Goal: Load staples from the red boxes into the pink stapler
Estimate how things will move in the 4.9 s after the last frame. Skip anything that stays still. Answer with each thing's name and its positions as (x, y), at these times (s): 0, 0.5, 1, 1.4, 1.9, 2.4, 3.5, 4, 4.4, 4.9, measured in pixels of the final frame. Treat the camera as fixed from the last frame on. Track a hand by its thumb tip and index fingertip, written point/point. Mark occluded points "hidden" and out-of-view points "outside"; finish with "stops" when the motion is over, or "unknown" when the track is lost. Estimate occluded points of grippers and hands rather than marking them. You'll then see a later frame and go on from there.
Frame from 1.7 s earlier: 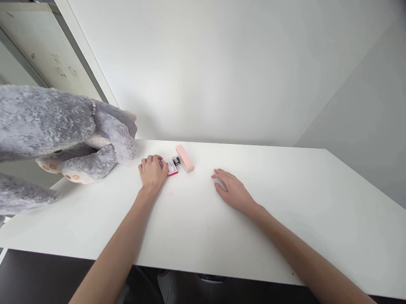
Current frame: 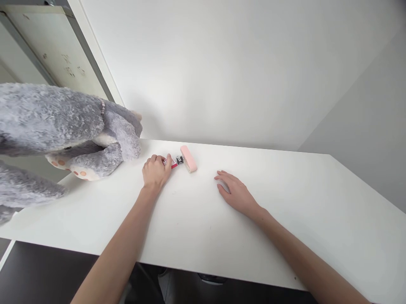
red and white staple box: (173, 165) (142, 151) (160, 158) (173, 163) (202, 179) (211, 180) (213, 173) (212, 167) (211, 167) (208, 168)
red and white staple box: hidden (152, 159) (155, 162) (158, 165) (163, 170) stops
red and white staple box: hidden (163, 167) (160, 169) (157, 171) (153, 173) stops
left hand: (169, 156)/(167, 164) (132, 149)/(150, 148) unknown
right hand: (220, 186)/(214, 181) (221, 186)/(214, 180) (220, 186)/(214, 181) (220, 186)/(214, 181) (214, 182)/(205, 179) (212, 184)/(206, 185) (223, 172)/(217, 174) (225, 171)/(223, 169) (225, 172)/(224, 172) (222, 177)/(218, 177)

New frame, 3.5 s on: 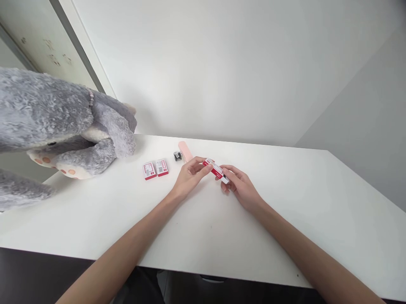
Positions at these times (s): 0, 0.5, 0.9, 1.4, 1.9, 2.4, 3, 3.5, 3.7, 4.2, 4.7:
red and white staple box: (214, 170) (212, 164) (210, 165) (207, 166) (203, 166) (203, 162) (206, 163) (205, 164) (206, 165) (177, 153) (178, 173)
left hand: (213, 166)/(212, 166) (213, 167)/(208, 168) (212, 168)/(206, 169) (210, 166)/(203, 167) (206, 163)/(197, 160) (207, 161)/(197, 156) (209, 164)/(199, 158) (210, 165)/(200, 160) (211, 166)/(200, 161) (180, 151)/(176, 145) (173, 159)/(176, 156)
right hand: (224, 169)/(217, 171) (226, 168)/(223, 165) (226, 169)/(224, 169) (222, 174)/(218, 174) (225, 169)/(223, 173) (231, 165)/(227, 170) (224, 172)/(222, 174) stops

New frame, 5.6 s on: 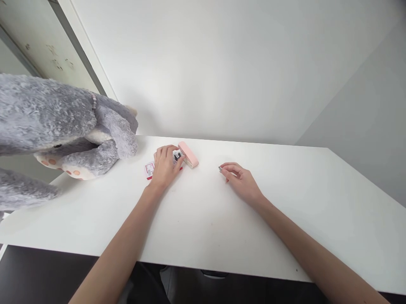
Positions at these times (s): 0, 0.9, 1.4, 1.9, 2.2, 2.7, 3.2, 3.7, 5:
pink stapler: (188, 155) (207, 159) (207, 161) (208, 162) (209, 162) (213, 166) (216, 167) stops
left hand: (183, 159)/(180, 150) (201, 177)/(210, 169) (200, 169)/(196, 154) (201, 165)/(192, 154) (202, 165)/(194, 155) (209, 169)/(201, 157) (212, 172)/(205, 161) (213, 173)/(205, 164) (215, 174)/(208, 164)

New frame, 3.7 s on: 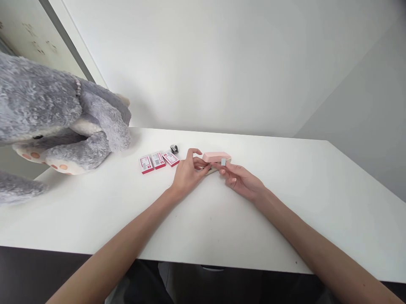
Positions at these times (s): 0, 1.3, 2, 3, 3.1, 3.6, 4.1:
silver strip of staples: (223, 162) (226, 160) (227, 159) (232, 157) stops
left hand: (211, 167)/(203, 157) (213, 168)/(206, 157) (213, 167)/(214, 165) (215, 170)/(215, 172) (216, 170)/(215, 172) (214, 167)/(212, 168) (215, 167)/(214, 169)
right hand: (225, 162)/(218, 163) (227, 160)/(223, 164) (229, 159)/(226, 162) (232, 157)/(224, 155) (234, 156)/(226, 156) (236, 155)/(232, 160) (235, 156)/(231, 162)

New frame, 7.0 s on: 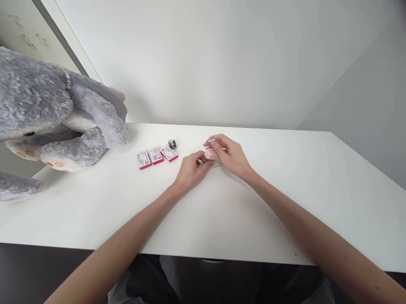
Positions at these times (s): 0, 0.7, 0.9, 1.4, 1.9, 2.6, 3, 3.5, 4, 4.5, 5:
pink stapler: (213, 156) (215, 162) (222, 157) (228, 153) (230, 155) (230, 156) (230, 156) (223, 152) (217, 157) stops
silver strip of staples: (211, 141) (218, 133) (231, 123) (244, 128) (245, 134) (245, 136) (245, 136) (246, 122) (213, 154) stops
left hand: (212, 160)/(210, 164) (222, 169)/(216, 172) (222, 170)/(218, 171) (220, 165)/(219, 162) (220, 163)/(221, 163) (221, 163)/(222, 164) (221, 164)/(221, 164) (213, 160)/(214, 158) stops
right hand: (213, 142)/(206, 143) (218, 134)/(213, 135) (231, 124)/(226, 127) (240, 124)/(241, 130) (242, 130)/(243, 136) (244, 137)/(247, 133) (247, 138)/(248, 136) (246, 125)/(247, 121) (217, 153)/(208, 156) stops

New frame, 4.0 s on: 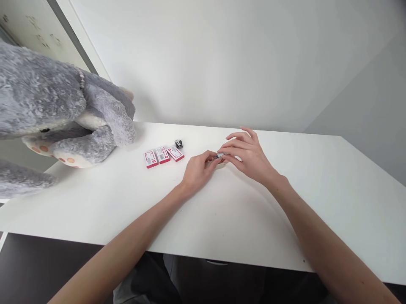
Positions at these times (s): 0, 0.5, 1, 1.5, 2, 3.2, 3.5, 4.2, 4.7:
red and white staple box: (175, 153) (175, 153) (175, 153) (175, 153) (175, 153) (175, 153) (175, 153) (194, 157) (207, 159)
pink stapler: (224, 158) (222, 160) (222, 160) (228, 155) (229, 153) (220, 153) stops
left hand: (220, 159)/(220, 159) (220, 160)/(221, 159) (220, 160)/(221, 159) (220, 160)/(219, 160) (218, 160)/(219, 160) (214, 158)/(211, 151) (205, 160)/(198, 144) (202, 160)/(200, 142) (197, 161)/(206, 147)
right hand: (225, 153)/(216, 156) (227, 154)/(218, 158) (226, 155)/(217, 158) (234, 139)/(231, 128) (229, 144)/(229, 134) (220, 156)/(217, 143) (221, 154)/(224, 137) (229, 144)/(228, 136) (234, 142)/(225, 146)

